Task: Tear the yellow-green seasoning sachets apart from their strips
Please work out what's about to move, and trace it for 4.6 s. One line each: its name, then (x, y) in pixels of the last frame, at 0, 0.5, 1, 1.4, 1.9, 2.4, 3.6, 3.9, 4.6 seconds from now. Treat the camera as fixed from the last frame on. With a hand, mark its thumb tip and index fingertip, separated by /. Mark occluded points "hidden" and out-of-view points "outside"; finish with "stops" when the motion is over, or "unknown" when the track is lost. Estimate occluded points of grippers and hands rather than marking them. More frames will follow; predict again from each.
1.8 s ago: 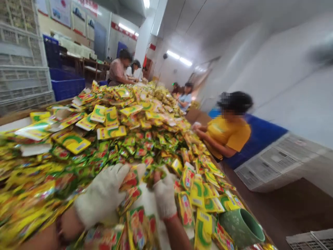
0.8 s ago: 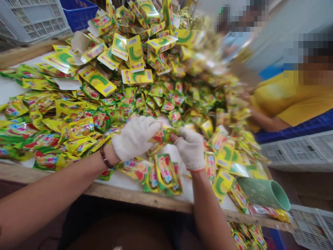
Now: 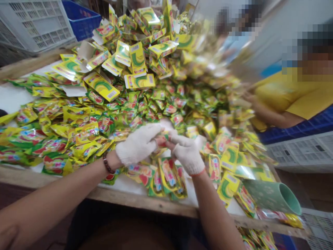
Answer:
yellow watermelon-print carton: (160, 140) (162, 147) (167, 142) (166, 143) (162, 143) (169, 138) (159, 154) stops
small green sachet: hidden hidden hidden hidden hidden hidden (161, 130) (175, 132) (167, 141)
left hand: (162, 139)/(165, 132) (167, 141)/(164, 129) (173, 148)/(174, 142) (173, 149)/(166, 147) (171, 148)/(167, 147) (169, 140)/(168, 131) (158, 131)/(149, 127) (156, 124)/(153, 127) (130, 128)/(126, 131)
right hand: (166, 141)/(164, 141) (171, 138)/(171, 135) (178, 134)/(184, 119) (178, 134)/(170, 127) (171, 143)/(167, 127) (182, 131)/(181, 124) (163, 134)/(163, 124) (175, 134)/(175, 123) (168, 139)/(166, 135)

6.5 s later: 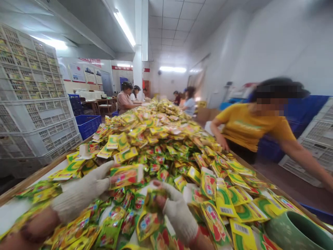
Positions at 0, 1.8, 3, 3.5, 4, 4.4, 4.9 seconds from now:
yellow watermelon-print carton: (125, 176) hidden hidden hidden (158, 196) (152, 202) (148, 206)

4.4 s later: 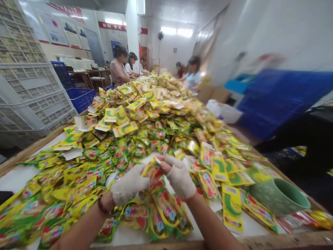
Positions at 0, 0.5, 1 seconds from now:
yellow watermelon-print carton: (153, 172) (149, 175) (156, 187)
left hand: (162, 184)/(162, 172) (159, 178)/(159, 175) (150, 163)/(149, 162)
right hand: (160, 161)/(155, 158) (158, 171)/(153, 157) (163, 170)/(161, 163)

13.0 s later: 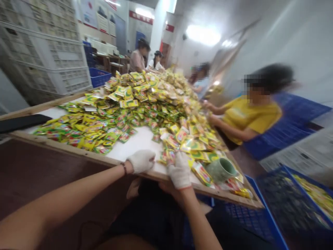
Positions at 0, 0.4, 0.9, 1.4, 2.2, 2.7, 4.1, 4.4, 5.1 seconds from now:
heap of yellow-green sachets: (78, 132) (78, 132) (96, 138) (127, 147) (138, 133) stops
small green sachet: hidden hidden hidden hidden (152, 134) (154, 137) (193, 121) (185, 123) (167, 128)
yellow watermelon-print carton: hidden hidden hidden hidden hidden hidden (181, 136) (178, 131) (158, 138)
left hand: (153, 162)/(153, 162) (155, 160)/(153, 161) (92, 130)/(82, 126) (127, 138)/(125, 132) (137, 128)/(137, 129) (131, 147)/(127, 145) (179, 135)/(175, 131) (176, 137)/(175, 126) (156, 141)/(160, 130)
right hand: (171, 158)/(173, 151) (167, 162)/(169, 156) (167, 164)/(168, 158) (169, 162)/(170, 155) (155, 132)/(156, 131) (157, 133)/(157, 135) (189, 119)/(189, 118) unknown

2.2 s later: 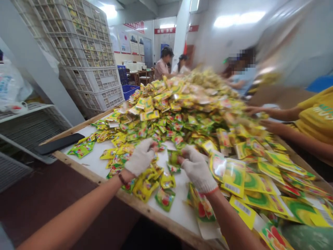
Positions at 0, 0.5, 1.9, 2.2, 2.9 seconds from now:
small green sachet: (174, 160) (177, 166) (248, 141) (230, 144) (197, 149)
yellow watermelon-print carton: hidden hidden (222, 162) (216, 153) (184, 162)
left hand: (156, 148)/(156, 148) (149, 172)/(144, 169) (219, 162)/(211, 153) (213, 163)/(211, 144) (181, 166)/(187, 151)
right hand: (178, 156)/(180, 154) (182, 162)/(182, 162) (239, 137)/(239, 135) unknown

